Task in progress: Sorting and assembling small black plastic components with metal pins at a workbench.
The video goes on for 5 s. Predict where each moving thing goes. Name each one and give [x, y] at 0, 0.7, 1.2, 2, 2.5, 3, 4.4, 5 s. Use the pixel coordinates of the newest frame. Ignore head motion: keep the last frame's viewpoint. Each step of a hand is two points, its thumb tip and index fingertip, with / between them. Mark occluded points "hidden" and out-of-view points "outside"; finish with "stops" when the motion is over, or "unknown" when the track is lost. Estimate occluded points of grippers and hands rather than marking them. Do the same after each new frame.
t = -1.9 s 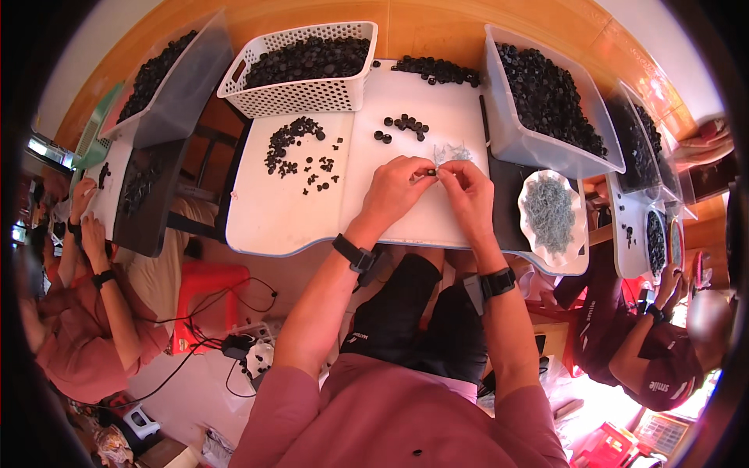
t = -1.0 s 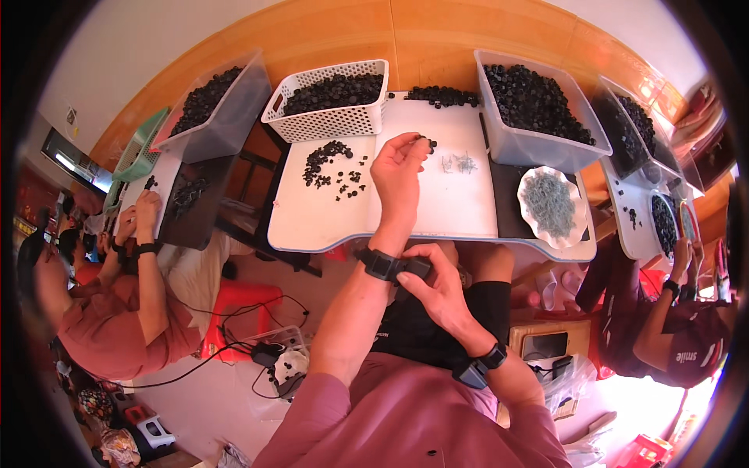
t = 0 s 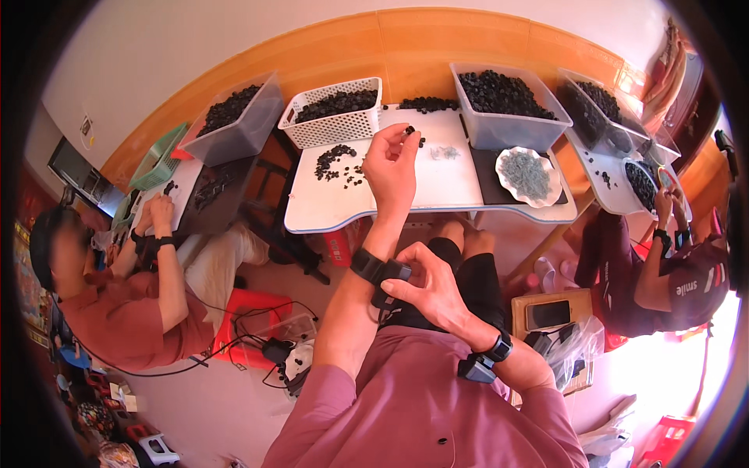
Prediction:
small black plastic wheel: [410, 130] [421, 172] [436, 166] [438, 163] [435, 167] stops
small black plastic wheel: [392, 149] [392, 149] [392, 149] [426, 167] stops
left hand: [415, 135]/[406, 128] [421, 178]/[418, 169] [394, 161]/[392, 146] [428, 172]/[424, 161] [431, 174]/[428, 164] stops
right hand: [385, 284]/[398, 267] [426, 172]/[425, 169] [435, 167]/[433, 163] stops

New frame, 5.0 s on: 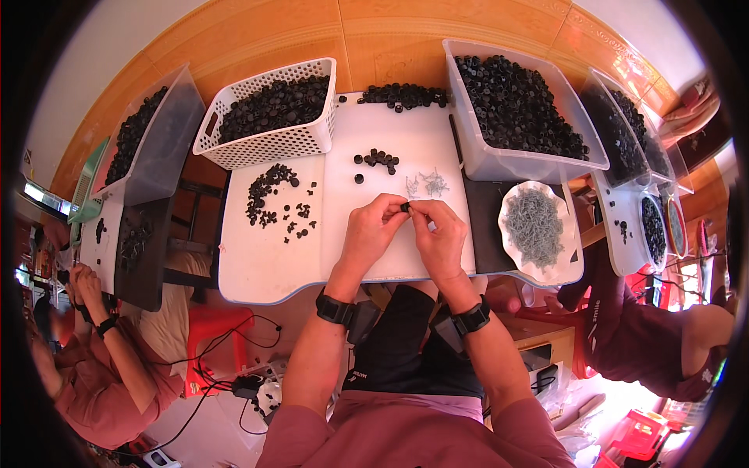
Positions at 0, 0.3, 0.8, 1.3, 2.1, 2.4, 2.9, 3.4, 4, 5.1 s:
small black plastic wheel: [407, 206] [405, 205] [403, 200] [390, 193] hidden hidden hidden hidden hidden hidden
small black plastic wheel: [404, 207] [402, 206] [400, 201] [386, 194] hidden hidden hidden hidden hidden hidden
right hand: [415, 210]/[415, 205] [414, 213]/[412, 207] [413, 215]/[409, 201] [432, 200]/[432, 195] [414, 198]/[417, 197] [412, 197]/[414, 196] [414, 193]/[417, 191] [411, 201]/[414, 194] [413, 199]/[416, 189] [413, 199]/[418, 195]

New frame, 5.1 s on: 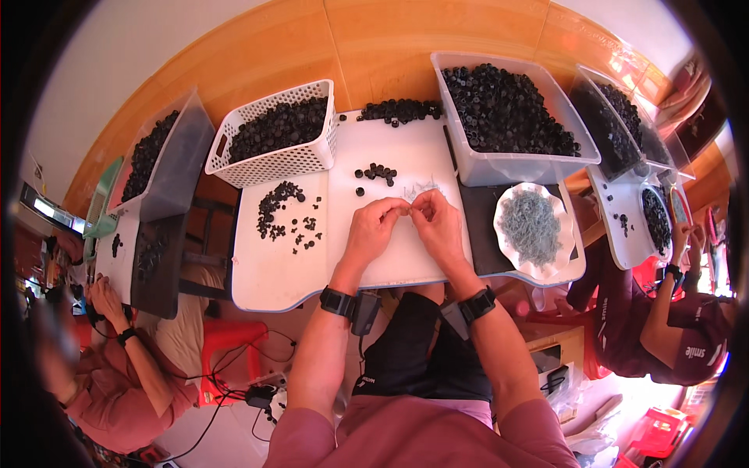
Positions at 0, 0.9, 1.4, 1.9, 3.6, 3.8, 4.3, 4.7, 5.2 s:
small black plastic wheel: hidden hidden hidden [385, 180] [398, 216] stops
thin metal pin: hidden [410, 205] [406, 201] [414, 192] [404, 211] hidden hidden hidden [392, 212]
left hand: [400, 210]/[404, 203] [401, 213]/[400, 204] [380, 200]/[374, 188] [388, 190]/[385, 177] [403, 220]/[396, 211] stops
right hand: [413, 209]/[417, 205] [418, 209]/[415, 201] [418, 207]/[410, 199] [427, 199]/[418, 191] [408, 213]/[409, 208] stops

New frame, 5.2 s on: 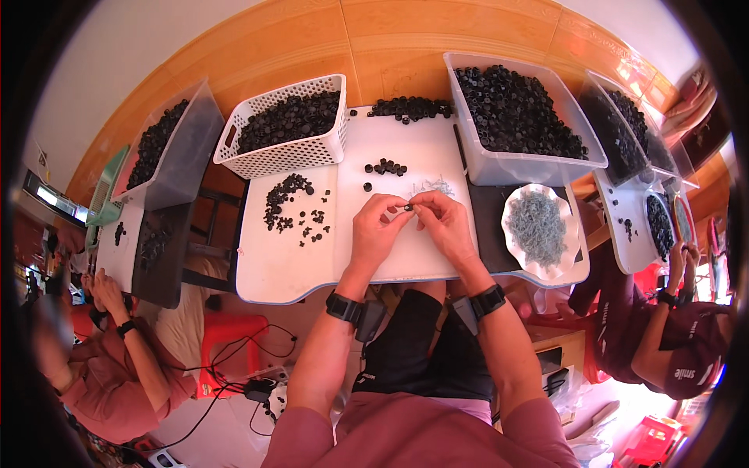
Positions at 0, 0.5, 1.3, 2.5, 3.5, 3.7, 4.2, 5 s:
small black plastic wheel: [367, 187] [367, 187] [395, 203] [401, 210] [404, 212] [402, 212] hidden hidden
thin metal pin: [400, 207] [414, 199] [409, 199] hidden hidden hidden hidden hidden
left hand: [408, 214]/[402, 203] [403, 210]/[398, 195] [401, 209]/[394, 195] [401, 216]/[396, 203] [405, 218]/[399, 206] [405, 217]/[399, 206] [401, 212]/[401, 203] [389, 199]/[390, 194]

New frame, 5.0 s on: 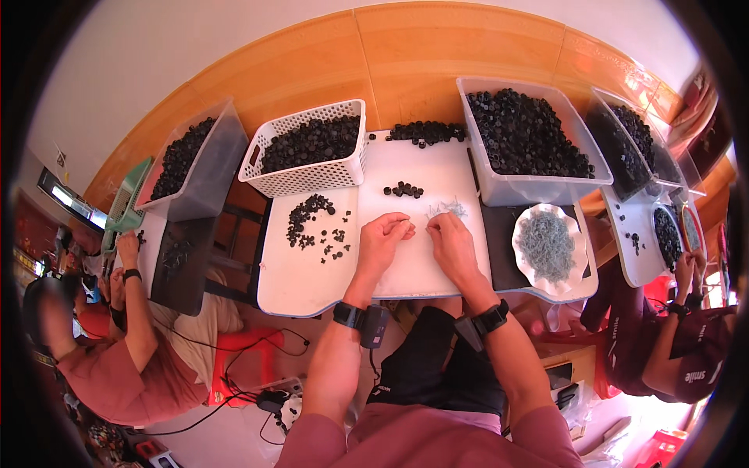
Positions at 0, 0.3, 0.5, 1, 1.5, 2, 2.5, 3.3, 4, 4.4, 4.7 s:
small black plastic wheel: hidden hidden hidden hidden [416, 203] [419, 230] [422, 232] [424, 229] [438, 220] stops
thin metal pin: hidden hidden hidden hidden [439, 217] [426, 227] hidden hidden hidden [431, 219] [430, 220]
left hand: [407, 223]/[408, 218] [397, 213]/[395, 207] [350, 156]/[344, 143] [415, 199]/[414, 189] [419, 211]/[419, 197] [424, 234]/[419, 224] [423, 236]/[421, 226] [426, 234]/[421, 225] [394, 202]/[396, 191] [393, 210]/[396, 197] [398, 207]/[395, 190]
right hand: [431, 231]/[432, 227] [440, 228]/[439, 221] [439, 227]/[440, 222] [443, 220]/[445, 216] [442, 221]/[443, 216] [432, 228]/[432, 225] [428, 233]/[428, 227] [431, 229]/[431, 223] [440, 225]/[438, 214] stops

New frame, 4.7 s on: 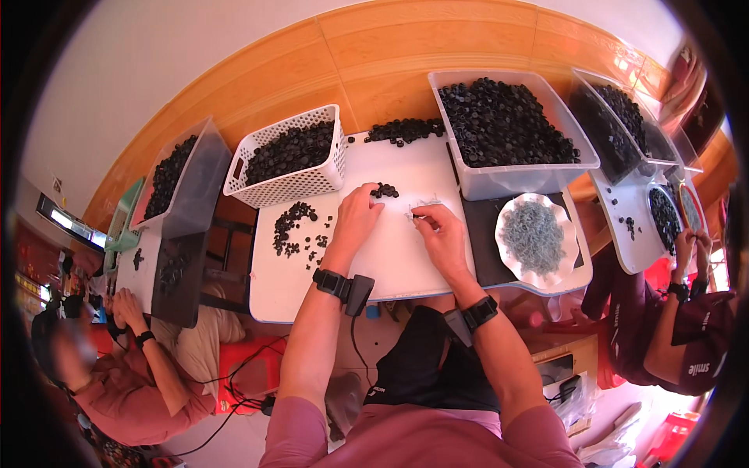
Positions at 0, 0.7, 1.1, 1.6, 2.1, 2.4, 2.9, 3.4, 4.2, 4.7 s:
small black plastic wheel: [417, 218] [416, 215] [418, 215] [410, 221] [407, 224] [405, 225] [407, 222] [407, 224] [402, 223] hidden
small black plastic wheel: hidden [378, 206] [381, 209] [401, 224] [403, 226] [402, 226] [404, 224] [404, 225] [400, 223] hidden
left hand: [381, 206]/[376, 190] [376, 213]/[382, 200] [381, 216]/[381, 204] [404, 231]/[399, 219] [408, 231]/[402, 216] [407, 230]/[400, 218] [408, 232]/[403, 216] [408, 231]/[401, 220] [404, 230]/[402, 216] [396, 220]/[399, 215]
right hand: [417, 221]/[416, 212] [416, 221]/[418, 212] [418, 221]/[419, 212] [414, 225]/[412, 217] [412, 226]/[410, 220] [413, 227]/[411, 221] [416, 225]/[412, 220] [416, 226]/[412, 221] [413, 231]/[406, 221] [436, 214]/[437, 206]

